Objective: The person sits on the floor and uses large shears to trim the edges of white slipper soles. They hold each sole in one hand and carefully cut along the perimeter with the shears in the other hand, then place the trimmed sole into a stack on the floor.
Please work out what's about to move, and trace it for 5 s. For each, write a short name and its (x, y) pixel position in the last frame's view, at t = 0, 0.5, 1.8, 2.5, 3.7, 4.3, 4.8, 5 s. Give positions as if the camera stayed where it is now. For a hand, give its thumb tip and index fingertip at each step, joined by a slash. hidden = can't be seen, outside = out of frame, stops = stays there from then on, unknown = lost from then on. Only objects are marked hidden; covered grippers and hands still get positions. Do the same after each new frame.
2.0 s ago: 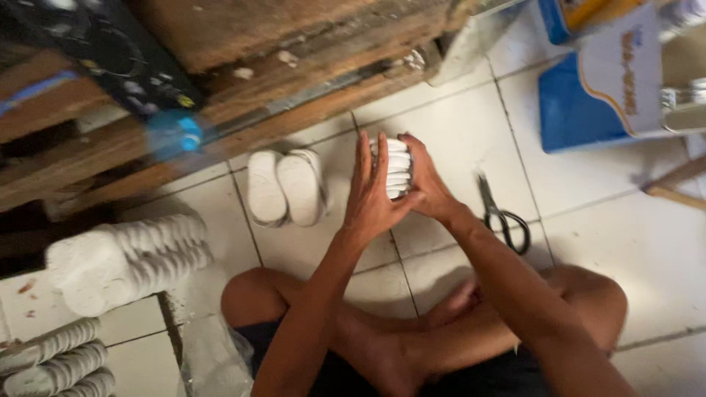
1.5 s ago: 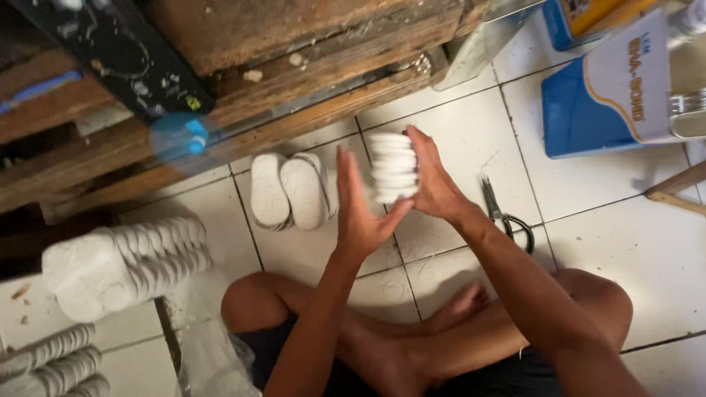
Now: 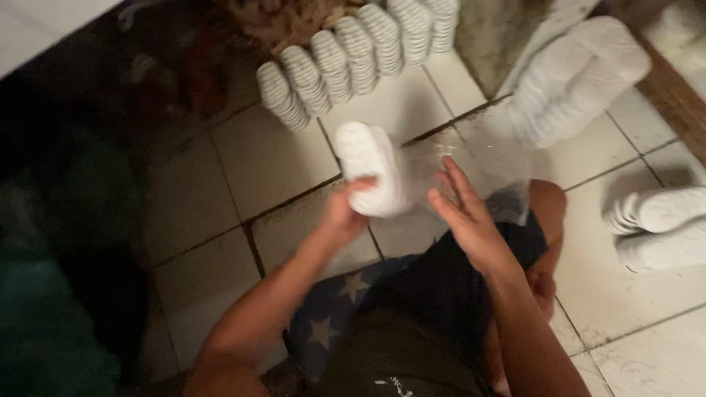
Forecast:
stack of white soles: (371, 169) (252, 135) (261, 112) (259, 107) (253, 101) stops
clear plastic bag: (469, 176) (469, 176) (469, 176) (469, 176) (533, 259) (486, 252) (491, 251) (466, 253)
left hand: (367, 184)/(377, 178) (247, 119)/(260, 122) (243, 99)/(268, 101) (252, 84)/(258, 94) (521, 301)/(535, 298) outside outside outside
right hand: (435, 192)/(447, 162) (549, 227)/(539, 217) (535, 274)/(528, 280) (616, 329)/(609, 325) (499, 279)/(530, 256) (489, 269)/(509, 257) (483, 272)/(510, 261) (469, 283)/(491, 268)

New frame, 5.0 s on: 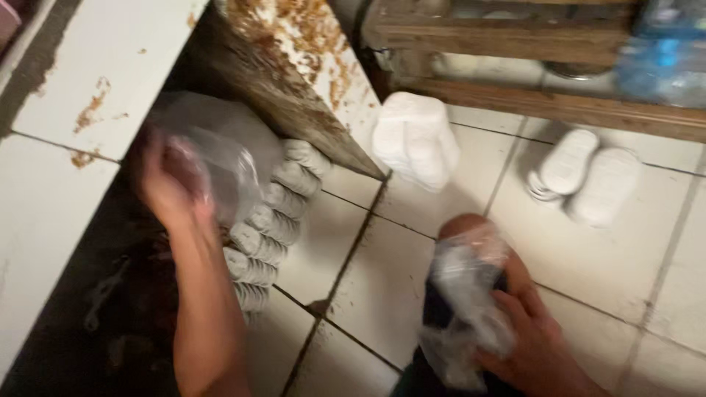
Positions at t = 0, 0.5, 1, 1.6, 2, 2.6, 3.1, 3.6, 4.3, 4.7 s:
clear plastic bag: (467, 309) (634, 166) (430, 223) (499, 229) (440, 231) (217, 142) hidden hidden hidden hidden
clear plastic bag: (215, 154) (405, 287) (423, 277) (493, 303) (457, 319) (214, 151) (339, 180) stops
short stack of white soles: (604, 186) (604, 186) (604, 186) (604, 186) (604, 186) (604, 186) (604, 186) (604, 186) (652, 188) (674, 204)
left hand: (153, 126)/(155, 123) (397, 204)/(403, 191) (417, 221)/(432, 210) (435, 281)/(439, 201) (431, 249)/(421, 194) (179, 142)/(169, 139) (456, 215)/(455, 204) (568, 186)/(566, 195) (690, 205)/(602, 180) (664, 250)/(668, 208)
right hand: (491, 336)/(494, 310) (601, 240)/(587, 203) (418, 237)/(412, 207) (435, 239)/(429, 209) (435, 236)/(419, 205) (543, 290)/(531, 277) outside outside outside outside

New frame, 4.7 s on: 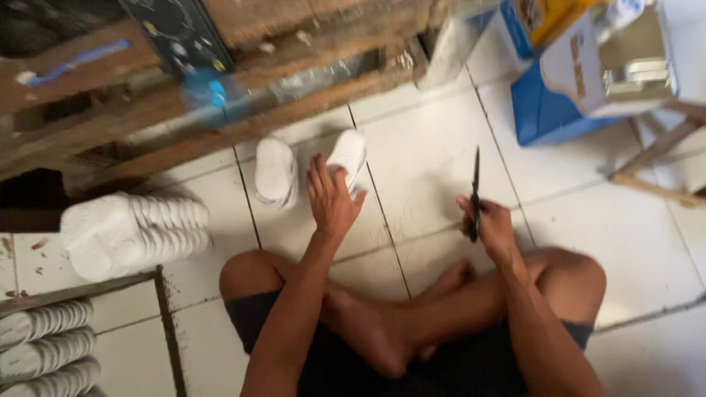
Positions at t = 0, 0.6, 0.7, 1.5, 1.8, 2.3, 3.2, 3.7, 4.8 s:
large black shears: (475, 196) (473, 201) (479, 202) (434, 254) (453, 269) (426, 289) (442, 321) (431, 317) (435, 303)
short stack of white soles: (346, 160) (348, 150) (347, 154) (339, 191) stops
white slipper sole: hidden (345, 143) (348, 158) (379, 265) (397, 283) (381, 313) (345, 291) (359, 303) (372, 345)
white slipper sole: hidden hidden (350, 167) (347, 230) (344, 275) stops
left hand: (369, 188)/(345, 165) (359, 167)/(335, 145) (360, 183)/(336, 163) (357, 245)/(362, 236) (358, 284)/(370, 234) (344, 276)/(389, 274) (288, 292)/(296, 228) (316, 315)/(326, 245) (334, 304)/(382, 309)
right hand: (456, 195)/(461, 210) (455, 199)/(460, 215) (460, 200)/(464, 217) (423, 265)/(424, 271) (428, 283)/(440, 291) (427, 306)/(444, 278) (440, 354)/(455, 311) (432, 334)/(447, 315) (430, 316)/(462, 303)

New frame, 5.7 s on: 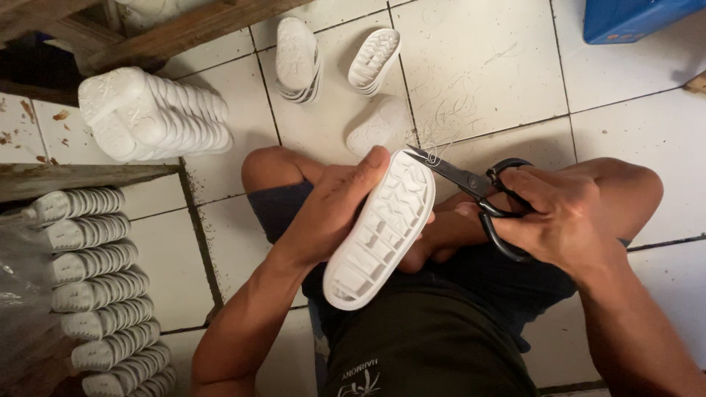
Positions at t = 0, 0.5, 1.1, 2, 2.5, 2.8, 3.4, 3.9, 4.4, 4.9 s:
large black shears: (479, 190) (488, 189) (475, 204) (478, 200) (474, 206) (459, 202) (461, 178) (463, 185) (480, 190) (480, 170)
white slipper sole: (381, 230) (368, 223) (320, 186) (341, 192) (383, 181) (387, 189) (402, 170) (417, 204) (399, 253) (380, 226)
left hand: (378, 156)/(425, 198) (401, 147)/(437, 203) (397, 214)/(346, 121) (413, 230)/(373, 138) (413, 251)/(416, 163) (415, 271)/(423, 173) (379, 172)/(366, 105) (381, 193)/(378, 133) (368, 180)/(401, 177) (425, 200)/(457, 190)
right hand: (473, 213)/(495, 199) (459, 220)/(465, 195) (459, 239)/(488, 188) (468, 232)/(498, 212) (472, 234)/(500, 213) (470, 224)/(482, 205) (469, 200)/(488, 175) (480, 208)/(489, 182) (499, 207)/(509, 175) (447, 209)/(462, 216)

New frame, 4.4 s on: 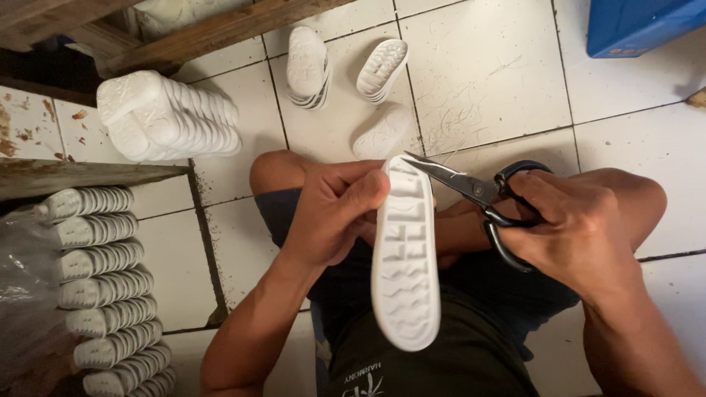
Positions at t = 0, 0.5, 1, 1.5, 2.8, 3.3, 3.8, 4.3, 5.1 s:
large black shears: (484, 195) (485, 176) (481, 200) (480, 196) (495, 190) (486, 120) (472, 195) (469, 177) (482, 177)
white slipper sole: (405, 253) (388, 227) (330, 170) (352, 185) (436, 177) (447, 39) stops
white slipper sole: (382, 66) (382, 66) (382, 66) (382, 66) (382, 66) (382, 66) (376, 80) (395, 119) (433, 196)
left hand: (376, 182)/(408, 180) (431, 203)/(461, 195) (393, 180)/(356, 104) (425, 203)/(370, 108) (447, 185)/(451, 174) (399, 107)/(381, 79) (370, 78)/(347, 43) (336, 97)/(341, 35) (403, 161)/(404, 112)
right hand: (503, 212)/(514, 181) (451, 213)/(466, 221) (468, 237)/(480, 193) (475, 227)/(507, 197) (467, 212)/(472, 210) (465, 117)/(461, 125) (463, 213)/(466, 223) (454, 209)/(483, 188) (481, 203)/(506, 170)

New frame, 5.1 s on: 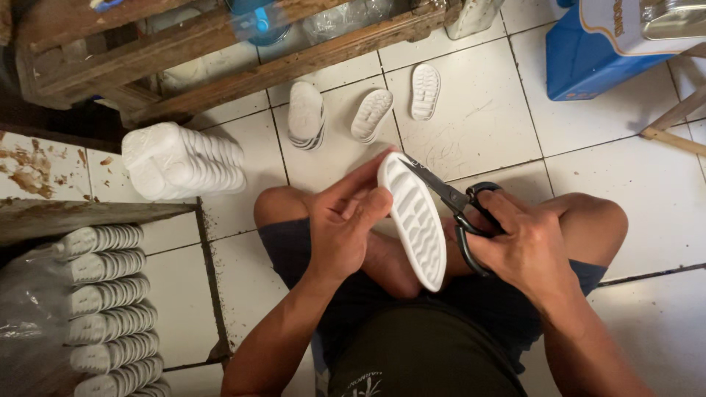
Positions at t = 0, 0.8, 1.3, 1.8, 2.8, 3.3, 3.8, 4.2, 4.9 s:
large black shears: (458, 205) (468, 220) (469, 218) (473, 226) (471, 228) (465, 235) (445, 217) (478, 189) (468, 218)
white slipper sole: (413, 222) (393, 265) (378, 264) (352, 251) (345, 193) (378, 193) (394, 215) (412, 208) (417, 212)
left hand: (387, 193)/(386, 153) (370, 195)/(411, 210) (376, 181)/(419, 212) (384, 177)/(427, 225) (395, 238)/(332, 152) (402, 252)/(399, 195) (409, 279)/(412, 190) (405, 244)/(416, 163) (394, 193)/(393, 178)
right hand: (459, 228)/(477, 199) (460, 244)/(483, 229) (473, 240)/(457, 232) (469, 246)/(478, 225) (466, 258)/(487, 230) (463, 259)/(485, 247) (455, 241)/(468, 212) (453, 232)/(457, 229) (436, 246)/(455, 236)

